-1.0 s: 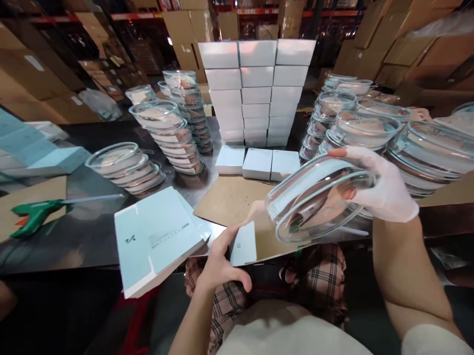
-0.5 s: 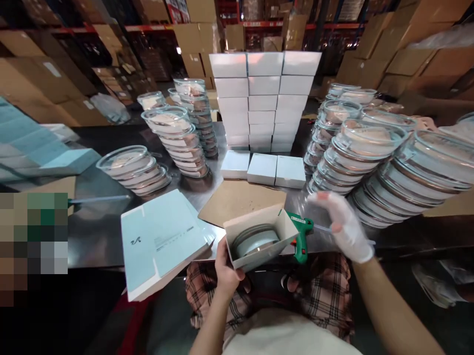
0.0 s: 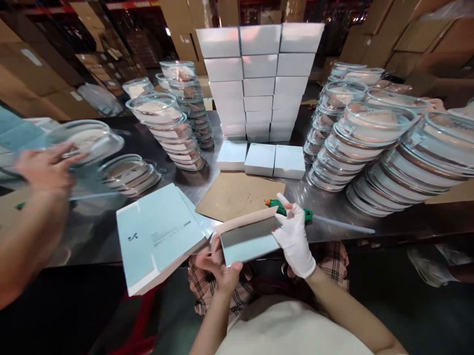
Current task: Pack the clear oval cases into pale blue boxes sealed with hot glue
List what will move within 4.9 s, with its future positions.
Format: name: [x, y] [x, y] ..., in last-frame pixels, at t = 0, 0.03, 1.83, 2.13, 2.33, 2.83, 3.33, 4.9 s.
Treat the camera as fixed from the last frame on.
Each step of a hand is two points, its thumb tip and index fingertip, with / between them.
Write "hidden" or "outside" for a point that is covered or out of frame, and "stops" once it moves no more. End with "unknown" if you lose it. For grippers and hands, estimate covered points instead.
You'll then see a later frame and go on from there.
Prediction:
pale blue box: [250, 240] [249, 239] [263, 258] [262, 261] [260, 262] [263, 270] [258, 269] [293, 149]
green hot glue gun: [290, 210] [290, 210] [311, 234] [292, 215] [290, 217] [289, 212] stops
left hand: [238, 263]/[226, 242] [238, 265]/[227, 244] [253, 254]/[244, 245] [245, 253]/[237, 243] [242, 252]/[236, 244] [244, 257]/[220, 236] [244, 254]/[243, 251] [251, 169]/[253, 157]
right hand: [273, 225]/[278, 205] [274, 225]/[282, 202] [300, 248]/[303, 248] [286, 215]/[285, 226] [293, 213]/[298, 223] [302, 271]/[274, 239] [277, 258]/[266, 236] [300, 155]/[303, 154]

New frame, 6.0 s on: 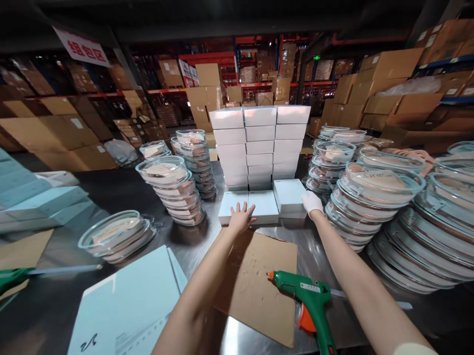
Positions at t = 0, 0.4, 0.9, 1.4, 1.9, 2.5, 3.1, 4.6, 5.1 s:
pale blue box: [290, 194] [291, 194] [291, 195] [291, 195] [290, 195] [290, 197] [292, 198] [291, 204] [291, 204]
brown cardboard sheet: [258, 284] [258, 284] [254, 292] [265, 304] [261, 296] stops
pale blue box: [127, 306] [127, 306] [127, 306] [127, 306] [127, 306] [127, 306] [127, 306] outside outside
pale blue box: [234, 206] [233, 207] [233, 210] [233, 210] [233, 206] [232, 210] [231, 212] [230, 220] [230, 220]
left hand: [255, 218]/[254, 206] [248, 221]/[246, 205] [257, 322]/[240, 296] [268, 332]/[253, 309] [254, 220]/[256, 206] [252, 220]/[254, 210] [253, 221]/[253, 208] outside outside
right hand: [299, 194]/[303, 192] [301, 191]/[305, 188] [317, 319]/[324, 319] [314, 306]/[324, 310] [291, 215]/[285, 194] [292, 215]/[288, 201] [297, 212]/[294, 194] outside outside

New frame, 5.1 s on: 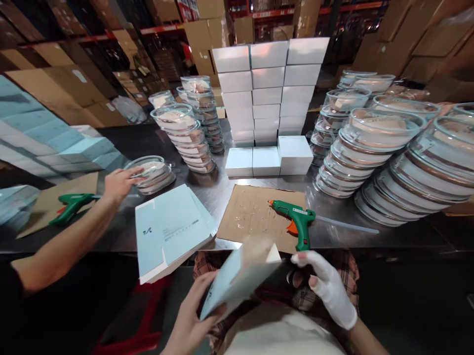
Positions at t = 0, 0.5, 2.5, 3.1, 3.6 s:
pale blue box: [241, 276] [259, 266] [265, 272] [268, 272] [268, 283]
left hand: [227, 302]/[225, 275] [238, 290]/[239, 276] [249, 265]/[243, 256] [248, 263]/[243, 253] [245, 264]/[233, 247]
right hand: [302, 283]/[286, 256] [284, 276]/[270, 253] unknown

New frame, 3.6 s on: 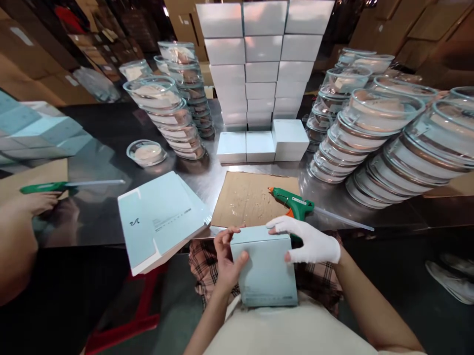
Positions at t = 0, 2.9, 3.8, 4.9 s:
green hot glue gun: [295, 204] [295, 204] [307, 203] [308, 221]
pale blue box: [264, 266] [247, 218] [249, 235] [261, 245]
left hand: [244, 251]/[231, 236] [228, 238]/[230, 230] [236, 237]/[227, 229] [250, 239]/[241, 231]
right hand: [287, 262]/[268, 235] [269, 210]/[264, 192] [303, 210]/[308, 216] [299, 232]/[302, 237]

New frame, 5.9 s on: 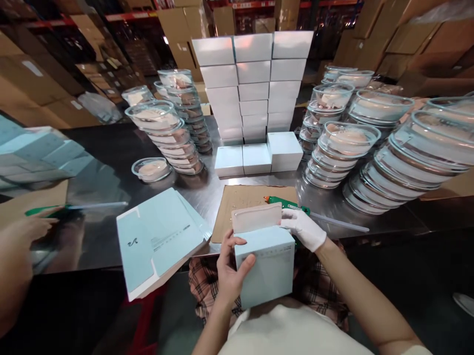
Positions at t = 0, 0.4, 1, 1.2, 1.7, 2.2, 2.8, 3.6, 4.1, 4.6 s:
pale blue box: [265, 264] [261, 267] [240, 246] [246, 226] [255, 144] [257, 148] stops
pale blue box: [159, 239] [159, 239] [159, 239] [159, 239] [159, 239] [149, 234] [238, 265] [259, 298] [270, 259] [272, 264]
left hand: [251, 254]/[241, 245] [242, 248]/[226, 234] [213, 228]/[213, 228] [202, 222]/[200, 213] [164, 245]/[125, 245] [139, 240]/[111, 245] [212, 270]/[215, 260] [250, 321]/[248, 279] [257, 287]/[249, 266] unknown
right hand: [274, 222]/[271, 218] [283, 253]/[266, 232] [267, 282]/[266, 262] [263, 250]/[258, 245] [253, 157]/[250, 152] [249, 176]/[246, 160] [267, 253]/[266, 242] [296, 301]/[287, 298] unknown

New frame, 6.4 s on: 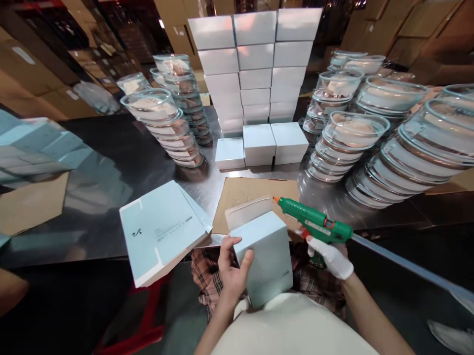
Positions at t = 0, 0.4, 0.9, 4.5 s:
green hot glue gun: [314, 222] [291, 209] [294, 204] [294, 204]
pale blue box: [263, 254] [265, 257] [271, 267] [244, 221]
left hand: [248, 249]/[240, 241] [245, 251]/[238, 242] [245, 252]/[229, 234] unknown
right hand: [307, 227]/[303, 230] [293, 207]/[294, 211] [295, 264]/[274, 237] [261, 212]/[262, 195]

